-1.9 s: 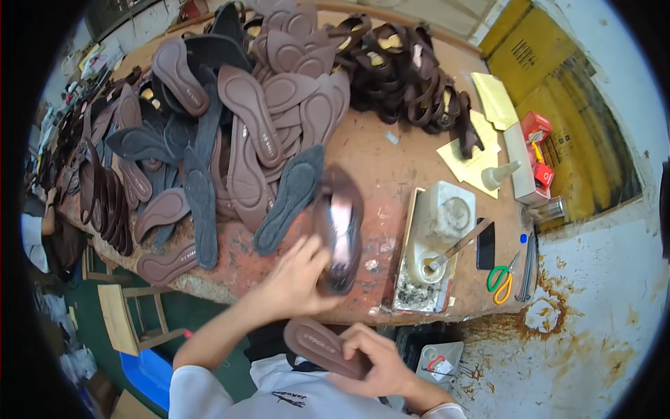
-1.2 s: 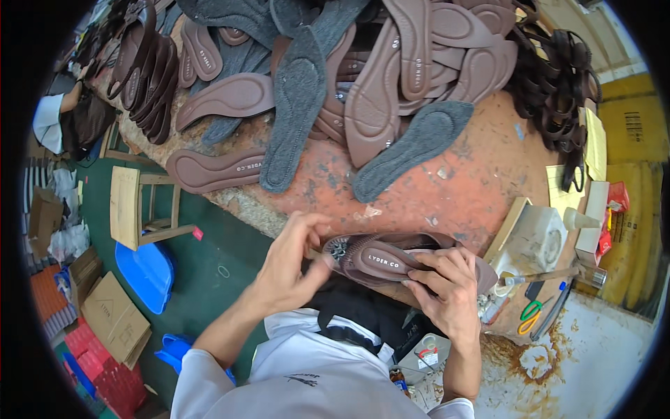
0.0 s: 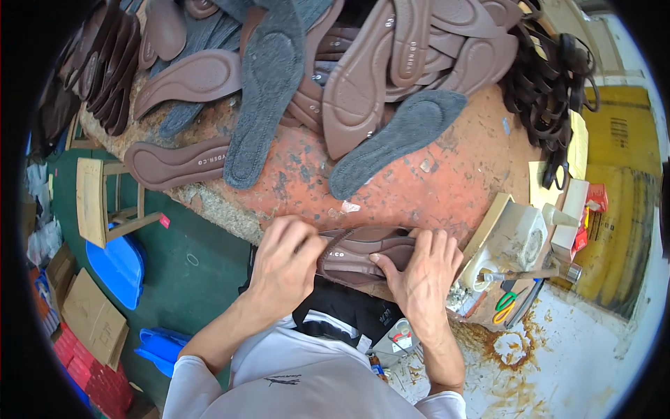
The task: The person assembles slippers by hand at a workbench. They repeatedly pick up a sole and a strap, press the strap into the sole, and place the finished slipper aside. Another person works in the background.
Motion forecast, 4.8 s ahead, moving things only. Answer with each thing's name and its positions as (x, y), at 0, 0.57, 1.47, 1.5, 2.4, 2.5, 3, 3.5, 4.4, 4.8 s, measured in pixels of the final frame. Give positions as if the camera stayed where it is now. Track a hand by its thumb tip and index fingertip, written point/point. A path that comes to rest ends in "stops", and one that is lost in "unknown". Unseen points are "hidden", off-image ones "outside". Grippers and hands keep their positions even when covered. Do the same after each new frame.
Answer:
brown pointed shoe with flower: (379, 257) (404, 212) (406, 212) (404, 213) (404, 213) (409, 215) (333, 176) hidden hidden hidden
brown insole: (361, 257) (396, 235) (396, 235) (394, 236) (365, 216) (360, 213) (329, 191) (91, 47) hidden hidden
stack of nested brown shoes: (107, 63) (107, 63) (107, 63) (107, 63) (107, 63) (107, 63) (107, 63) (109, 62) (123, 20) (100, 39)
left hand: (318, 259)/(321, 249) (375, 299)/(376, 277) (384, 301)/(390, 265) (384, 301)/(390, 265) (388, 296)/(386, 273) (392, 294)/(387, 272) (310, 276)/(310, 259) (123, 76)/(105, 62) (117, 64)/(122, 45) (177, 178)/(149, 127)
right hand: (386, 258)/(413, 237) (333, 283)/(396, 229) (325, 280)/(391, 236) (323, 285)/(389, 239) (358, 231)/(403, 217) (365, 222)/(407, 211) (452, 270)/(451, 222) (393, 235)/(414, 212) (385, 235)/(406, 215) (371, 194)/(378, 147)

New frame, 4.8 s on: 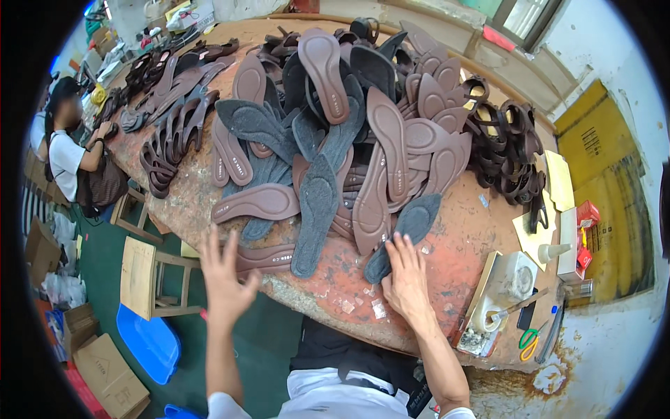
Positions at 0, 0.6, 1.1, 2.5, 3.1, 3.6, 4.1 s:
brown pointed shoe with flower: hidden hidden hidden (537, 122) (439, 322) (402, 316) (389, 311)
brown insole: (448, 168) (448, 168) (442, 175) (430, 311) (488, 370) (394, 318) (374, 312)
grey felt-backed insole: (404, 237) (449, 231) (468, 238) stops
grey felt-backed insole: (315, 215) (363, 220) (358, 272) stops
brown insole: (258, 258) (287, 241) (293, 250) stops
curved brown insole: (256, 202) (281, 191) (273, 220) stops
left hand: (251, 268)/(231, 228) (339, 238)/(338, 211) (314, 290)/(307, 279) (516, 155)/(533, 136) (359, 340)/(371, 332) (338, 313)/(338, 308) (349, 318)/(343, 304)
right hand: (393, 277)/(393, 243) (424, 248)/(437, 227) (427, 208)/(447, 196) (405, 346)/(405, 331) (473, 381)/(486, 370) (407, 341)/(408, 327) (384, 338)/(383, 325)

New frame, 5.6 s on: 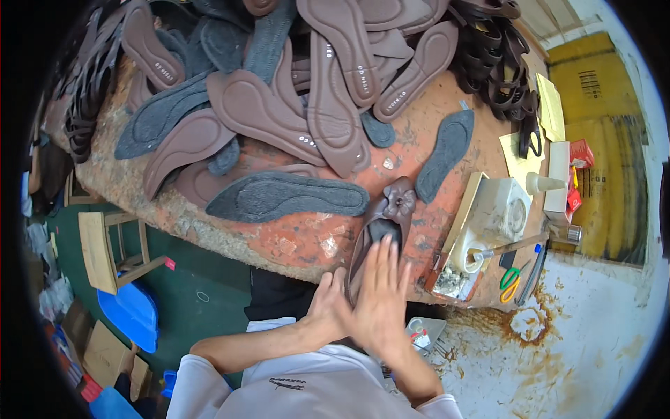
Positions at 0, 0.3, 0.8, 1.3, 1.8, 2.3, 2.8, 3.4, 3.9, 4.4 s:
brown pointed shoe with flower: (381, 233) (380, 239) (320, 268) (95, 130) (100, 133) stops
brown pointed shoe with flower: hidden hidden hidden hidden hidden outside (391, 249) (352, 267) (348, 263) (360, 264)
brown insole: (377, 249) (292, 221) (161, 169) (97, 138) stops
brown insole: (345, 44) (345, 44) (345, 44) (345, 44) (354, 12) (412, 311) (466, 345) (334, 266) (332, 266) (348, 269)
brown insole: (334, 107) (334, 107) (334, 107) (334, 107) (331, 84) (333, 97) (336, 111) stops
brown insole: (264, 115) (264, 115) (264, 115) (264, 115) (253, 102) (262, 116) stops
left hand: (365, 309)/(366, 279) (377, 302)/(372, 287) (333, 321)/(332, 304) (129, 160)/(118, 142) (336, 161)/(339, 125) (475, 21)/outside (340, 286)/(348, 280) (281, 259)/(283, 246) (304, 265)/(291, 236) (315, 276)/(315, 260)
right hand: (333, 289)/(379, 241) (347, 266)/(394, 226) (374, 294)/(376, 244) (299, 195)/(311, 157) (372, 79)/(401, 62) (405, 315)/(419, 289) (438, 352)/(464, 337) (355, 283)/(352, 269) (354, 281)/(367, 252) (373, 257)/(394, 235)

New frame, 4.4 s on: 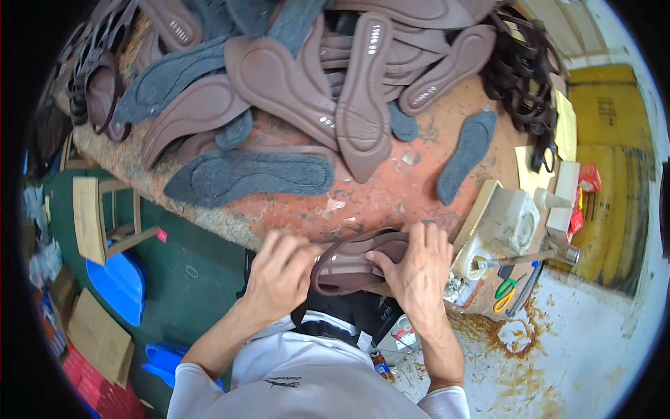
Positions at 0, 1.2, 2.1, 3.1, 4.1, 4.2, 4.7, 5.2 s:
brown pointed shoe with flower: (372, 262) (406, 218) (79, 66) (103, 98) stops
brown pointed shoe with flower: hidden hidden hidden hidden (411, 281) (391, 267) (375, 257) (374, 253)
brown insole: (356, 264) hidden (89, 69) hidden hidden hidden hidden hidden
brown insole: (364, 96) (364, 96) (364, 96) (385, 220) (427, 282) (403, 272) (352, 256) (348, 256)
left hand: (318, 268)/(320, 251) (378, 291)/(372, 276) (116, 77)/(108, 75) (176, 127)/(151, 98) (318, 279)/(323, 249) (299, 259)/(288, 235) (296, 235)/(293, 233) (313, 251)/(300, 228)
right hand: (380, 252)/(404, 232) (355, 240)/(406, 213) (367, 159)/(368, 135) (370, 242)/(402, 231) (423, 313)/(442, 301) (416, 297)/(427, 284) (372, 274)/(370, 262) (368, 274)/(366, 262)

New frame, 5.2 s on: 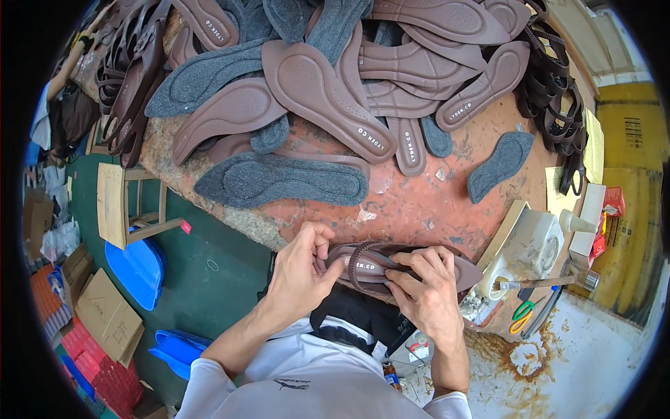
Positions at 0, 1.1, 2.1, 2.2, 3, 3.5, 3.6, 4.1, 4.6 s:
brown pointed shoe with flower: (403, 268) (437, 240) (436, 232) (438, 232) (113, 74) (126, 74) stops
brown pointed shoe with flower: hidden hidden hidden hidden hidden hidden (585, 62) (593, 80) (397, 276)
brown insole: (375, 267) (424, 255) hidden hidden hidden hidden hidden hidden hidden
brown insole: (484, 85) (484, 85) (484, 85) (484, 85) (484, 85) (539, 125) (542, 189) (479, 331) (427, 297)
left hand: (340, 259)/(330, 236) (397, 309)/(402, 294) (411, 304)/(415, 282) (412, 306)/(415, 283) (130, 102)/(129, 88) (217, 130)/(214, 94) (417, 99)/(436, 61) (567, 128)/(579, 95) (337, 297)/(327, 286)
right hand: (392, 287)/(391, 274) (371, 294)/(419, 252) (394, 221)/(439, 211) (397, 222)/(442, 214) (473, 85)/(486, 85) (545, 140)/(538, 125) (536, 194)/(526, 174) (467, 330)/(469, 309) (426, 319)/(446, 310)

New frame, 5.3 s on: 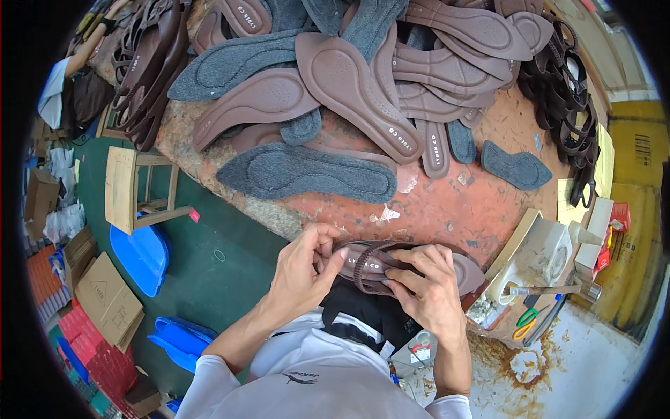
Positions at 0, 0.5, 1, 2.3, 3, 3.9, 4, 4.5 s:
brown pointed shoe with flower: (406, 268) (405, 270) (447, 249) (455, 245) (141, 43) (131, 38) stops
brown insole: (379, 265) (390, 267) (432, 267) hidden hidden hidden hidden hidden
brown insole: hidden hidden hidden hidden hidden (503, 101) (522, 158) (417, 253)
left hand: (341, 252)/(335, 235) (346, 258)/(341, 235) (395, 306)/(406, 283) (417, 299)/(419, 283) (158, 67)/(155, 56) (456, 123)/(466, 110) (464, 107)/(467, 104) (564, 109)/(563, 68)
right hand: (391, 286)/(392, 275) (415, 278)/(453, 259) (399, 297)/(430, 272) (424, 222)/(458, 225) (470, 160)/(473, 145) (523, 116)/(535, 117) (538, 179)/(543, 179) (394, 259)/(427, 238)

